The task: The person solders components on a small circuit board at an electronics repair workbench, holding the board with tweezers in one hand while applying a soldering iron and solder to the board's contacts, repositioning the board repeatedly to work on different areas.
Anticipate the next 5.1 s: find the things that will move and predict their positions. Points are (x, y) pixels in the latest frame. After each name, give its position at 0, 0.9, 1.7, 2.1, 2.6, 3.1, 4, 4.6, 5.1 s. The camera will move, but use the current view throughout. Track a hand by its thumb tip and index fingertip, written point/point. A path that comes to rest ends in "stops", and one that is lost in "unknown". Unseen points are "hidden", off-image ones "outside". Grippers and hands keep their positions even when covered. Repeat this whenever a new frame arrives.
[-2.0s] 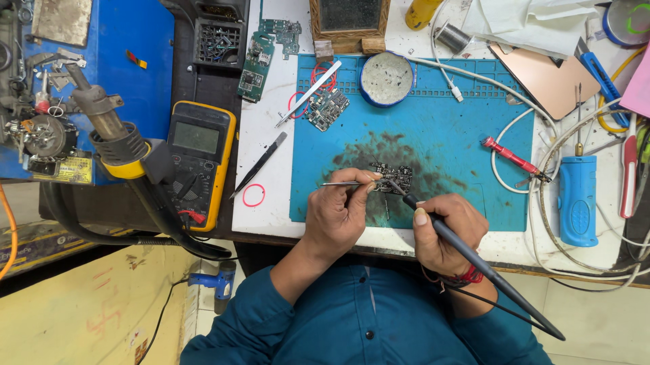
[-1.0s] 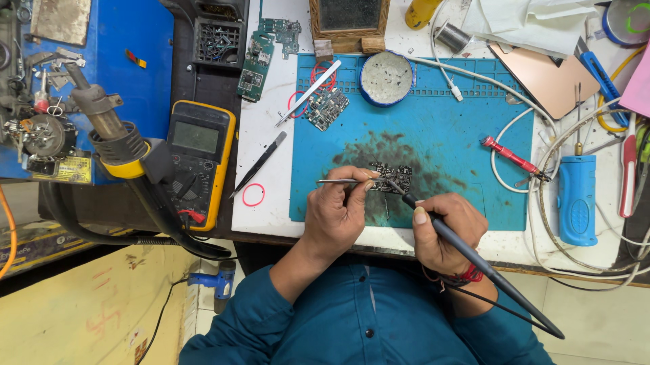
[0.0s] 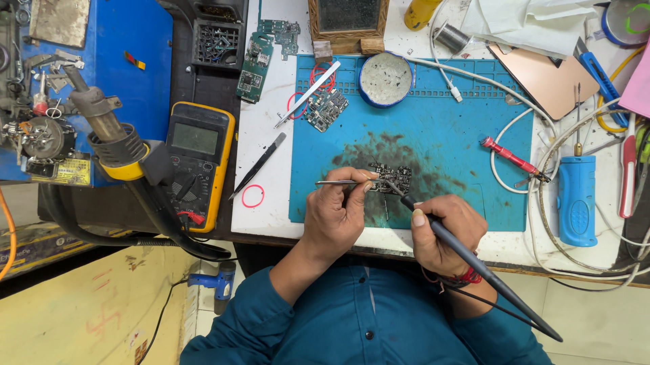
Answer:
soldering iron with dark gray handle: (464, 252) (466, 252) (466, 253) (465, 253) (465, 253) (465, 251) (428, 239) (433, 217) (469, 248)
right hand: (417, 208)/(424, 211) (419, 207)/(425, 209) (419, 207)/(425, 210) (419, 207)/(424, 211) (418, 207)/(424, 209) (419, 207)/(425, 211) (409, 196)/(410, 186) (411, 195)/(439, 173) (419, 203)/(422, 205)

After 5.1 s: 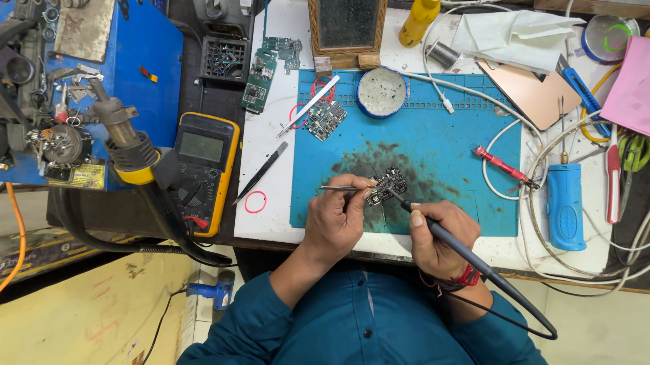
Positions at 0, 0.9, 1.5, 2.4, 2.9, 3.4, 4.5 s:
soldering iron with dark gray handle: (464, 252) (460, 256) (460, 219) (505, 218) (469, 241) (462, 259) (450, 256)
silver metal tweezers: (348, 189) (348, 188) (339, 170) (337, 196) (346, 178) (355, 182) (359, 182)
left hand: (366, 190)/(360, 182) (365, 189)/(361, 180) (359, 174)/(359, 168) (356, 197)/(353, 187) (373, 182)/(371, 176) (376, 185)/(371, 180) (378, 185)/(373, 180)
right hand: (415, 210)/(418, 211) (412, 209)/(415, 209) (428, 189)/(426, 184) (446, 191)/(448, 189) (425, 203)/(425, 204) (421, 217)/(425, 217) (411, 212)/(416, 213)

